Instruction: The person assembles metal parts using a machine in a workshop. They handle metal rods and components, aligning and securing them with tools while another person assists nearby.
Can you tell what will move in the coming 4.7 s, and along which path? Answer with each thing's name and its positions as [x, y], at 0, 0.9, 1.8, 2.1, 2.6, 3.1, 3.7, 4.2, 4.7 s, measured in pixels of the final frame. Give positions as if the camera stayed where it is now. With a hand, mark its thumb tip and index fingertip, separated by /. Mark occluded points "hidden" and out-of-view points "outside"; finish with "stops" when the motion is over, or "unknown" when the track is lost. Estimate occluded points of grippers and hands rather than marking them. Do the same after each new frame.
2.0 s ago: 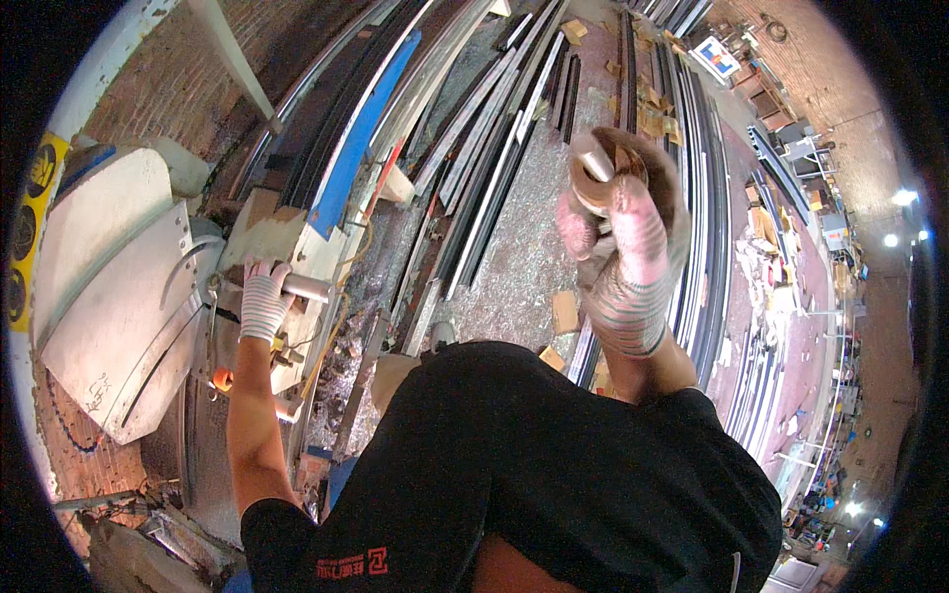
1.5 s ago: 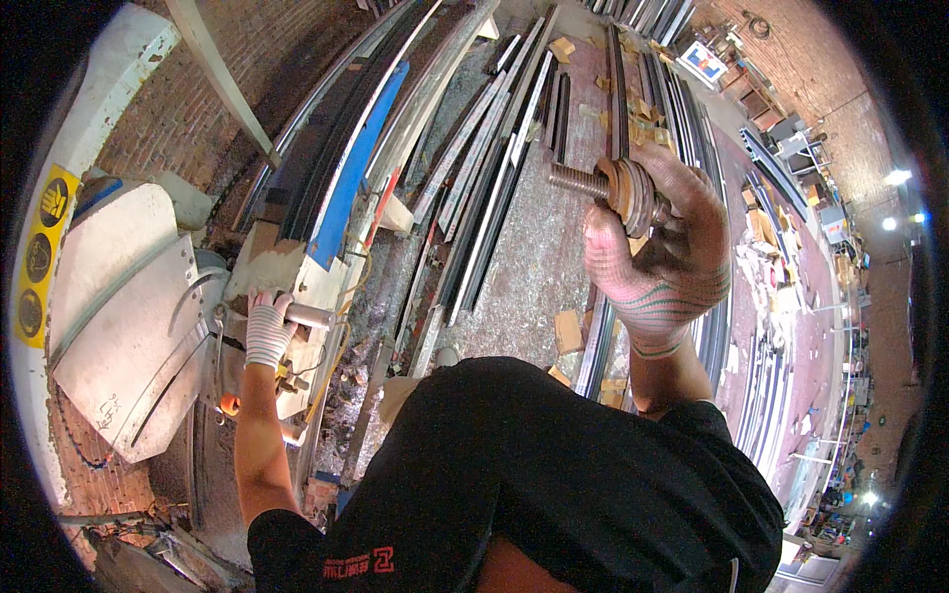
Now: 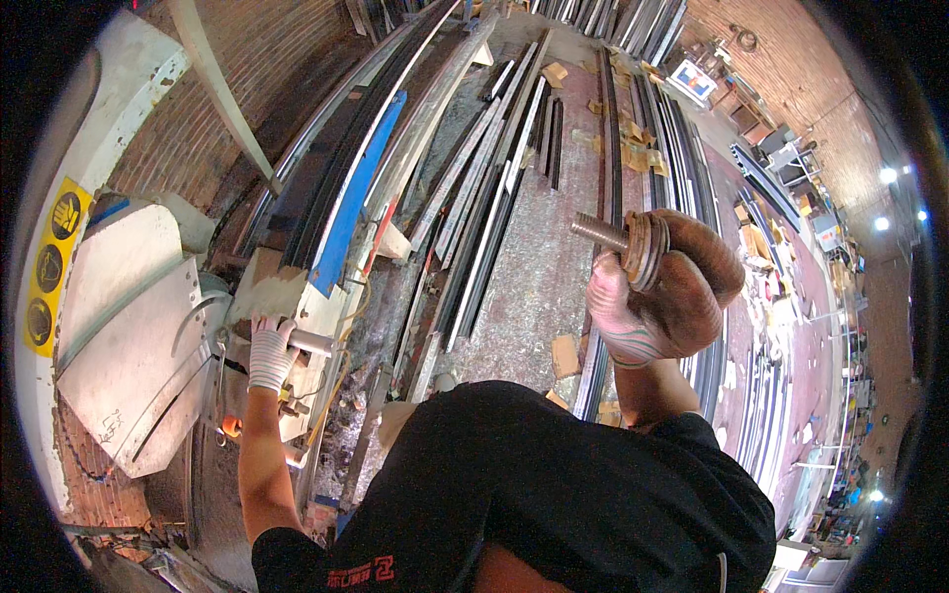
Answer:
threaded bolt with stacked washers: [638, 246] [602, 228] [584, 225] [570, 235] [570, 254] [548, 251] [515, 290] [474, 317] [484, 312]
right hand: [583, 264]/[646, 244] [633, 205]/[582, 196] [615, 200]/[561, 194] [601, 209]/[536, 189] [620, 243]/[542, 194] [581, 297]/[540, 165] [505, 323]/[502, 309] [469, 334]/[446, 317] [476, 346]/[484, 296]

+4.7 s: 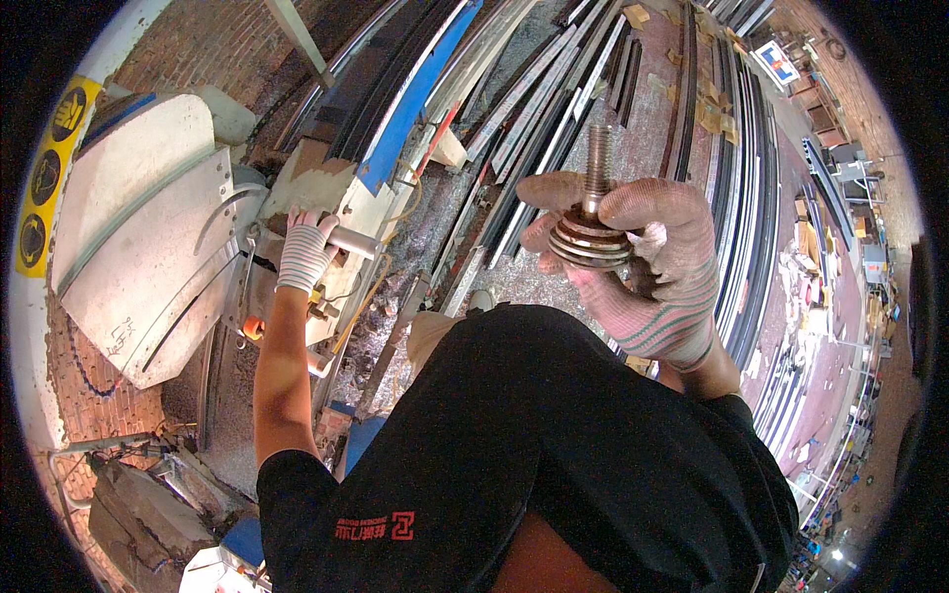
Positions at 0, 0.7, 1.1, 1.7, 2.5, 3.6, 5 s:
threaded bolt with stacked washers: [592, 231] [600, 217] [576, 202] [498, 208] [465, 282] hidden hidden
silver pneumatic cylinder with slotted bracket and hose: [347, 239] [346, 240] [349, 239] [434, 282] [449, 297] [445, 282] [457, 277]
left hand: [332, 249]/[334, 222] [335, 248]/[337, 219] [336, 248]/[338, 220] [420, 276]/[424, 259] [445, 304]/[432, 286] [443, 291]/[432, 273] [449, 284]/[444, 275]
right hand: [568, 271]/[602, 212] [580, 258]/[618, 192] [566, 234]/[588, 164] [492, 230]/[490, 210] [466, 305]/[466, 287] [422, 270]/[419, 272] [422, 267]/[420, 266]

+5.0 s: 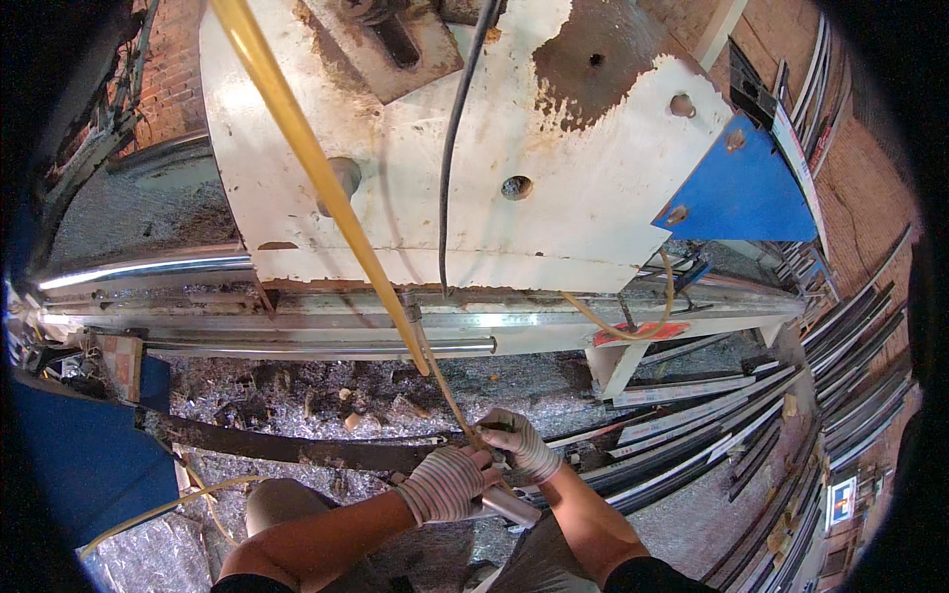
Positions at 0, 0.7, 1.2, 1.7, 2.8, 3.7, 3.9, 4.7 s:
threaded bolt with stacked washers: hidden [497, 440] [495, 438] [482, 429] [494, 429] [491, 429] stops
silver pneumatic cylinder with slotted bracket and hose: [506, 504] [512, 499] [507, 492] [501, 488] [490, 478] stops
left hand: [483, 499]/[494, 481] [482, 494]/[493, 476] [481, 493]/[490, 472] [476, 487]/[486, 464] [471, 481]/[481, 455] stops
right hand: [485, 436]/[477, 431] [490, 423]/[481, 425] [490, 419]/[475, 411] [488, 418]/[471, 406] [496, 397]/[483, 403] [510, 400]/[474, 422] [506, 402]/[469, 418] [490, 414]/[474, 431]

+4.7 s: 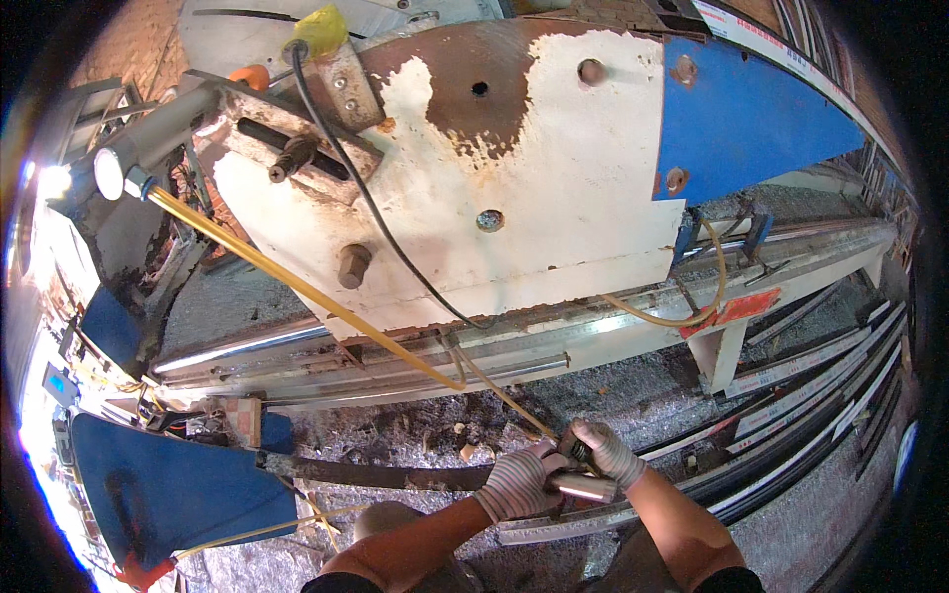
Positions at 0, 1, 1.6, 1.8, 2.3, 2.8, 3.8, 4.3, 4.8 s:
left hand: [560, 499]/[566, 464] [558, 498]/[575, 455] [553, 494]/[567, 449] [552, 494]/[568, 447] [550, 494]/[565, 447] [554, 494]/[568, 452] [570, 496]/[585, 455] [578, 497]/[593, 446] [586, 499]/[595, 457]
right hand: [575, 427]/[564, 445] [580, 407]/[566, 425] [576, 409]/[567, 426] [575, 410]/[566, 426] [564, 423]/[559, 422] [562, 432]/[556, 422] [572, 430]/[566, 423] [575, 435]/[571, 427] [574, 437]/[565, 431]

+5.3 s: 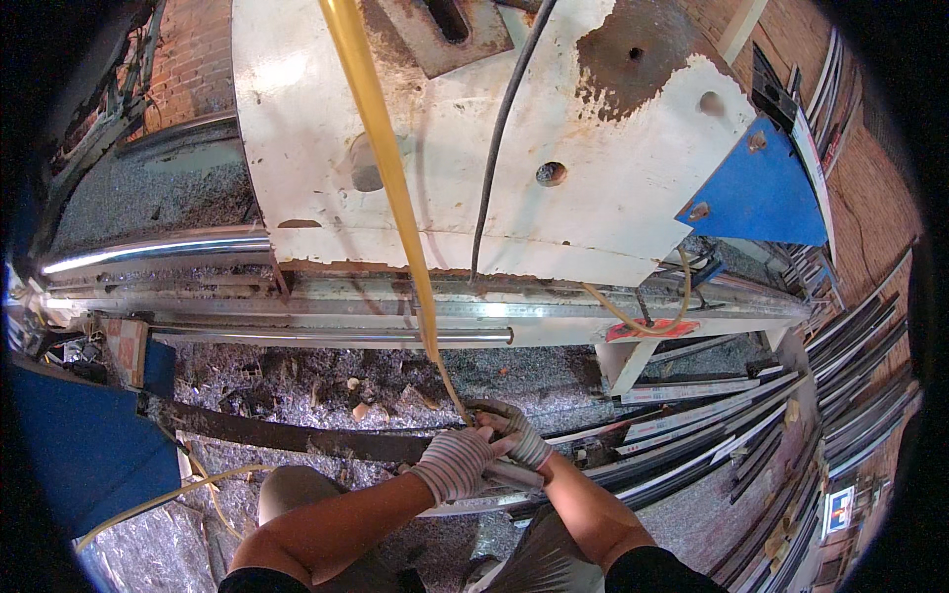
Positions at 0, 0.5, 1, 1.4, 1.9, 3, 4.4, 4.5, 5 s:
threaded bolt with stacked washers: hidden hidden hidden [499, 406] [536, 400] [685, 167] [659, 108] [658, 111] [648, 106]
silver pneumatic cylinder with slotted bracket and hose: [510, 474] [509, 473] [508, 474] [510, 473] [515, 471] [513, 458] [509, 455] stops
left hand: [498, 480]/[516, 435] [496, 479]/[515, 435] [497, 483]/[518, 434] [499, 485]/[526, 431] [497, 478]/[525, 436] [491, 468]/[519, 426] [491, 465]/[515, 424] [489, 464]/[512, 422] [482, 457]/[508, 418]
right hand: [481, 418]/[471, 405] [479, 426]/[470, 405] [479, 437]/[470, 412] [486, 414]/[483, 399] [531, 409]/[523, 385] [664, 184]/[657, 155] [647, 91]/[639, 78] [634, 105]/[647, 79] [620, 91]/[645, 87]

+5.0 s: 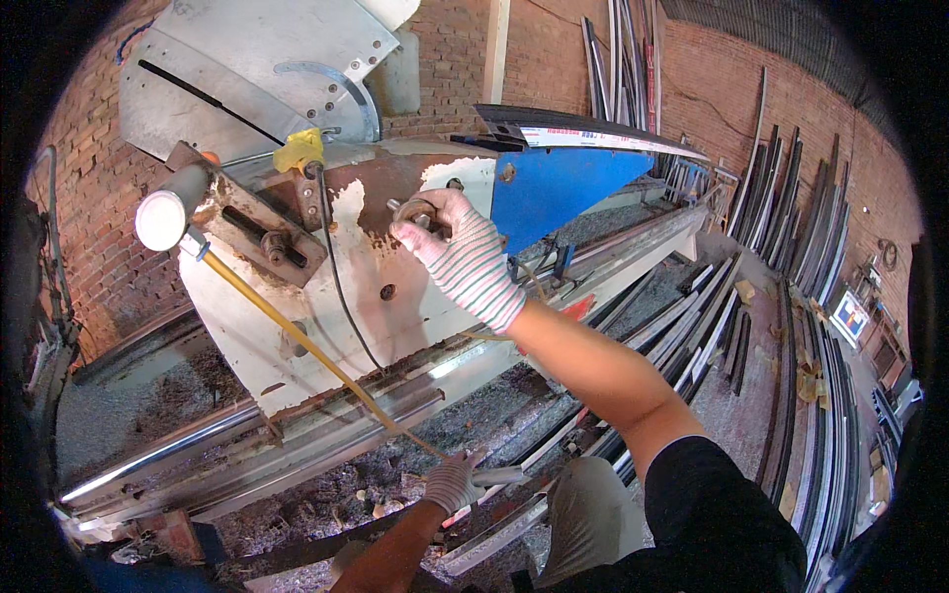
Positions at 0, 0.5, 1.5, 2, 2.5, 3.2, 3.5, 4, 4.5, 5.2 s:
threaded bolt with stacked washers: [417, 219] [410, 216] [484, 432] [486, 441] hidden hidden hidden hidden hidden hidden
silver pneumatic cylinder with slotted bracket and hose: [494, 476] [496, 475] [488, 487] [476, 409] [466, 143] [476, 172] [492, 148] [442, 119] [421, 109] [411, 136]
left hand: [481, 490]/[482, 452] [483, 489]/[484, 452] [476, 506]/[473, 465] [468, 437]/[450, 371] [461, 194]/[438, 141] [439, 173]/[491, 124] [463, 152]/[509, 116] [443, 142]/[466, 108] [426, 145]/[435, 126] [408, 168]/[415, 152]
right hand: [394, 227]/[412, 204] [388, 223]/[412, 212] [473, 423]/[468, 424] [469, 435]/[466, 436] [459, 443]/[454, 439] [447, 446]/[442, 438] [449, 445]/[444, 436] [449, 444]/[441, 426] [452, 445]/[450, 427] [448, 445]/[442, 434]

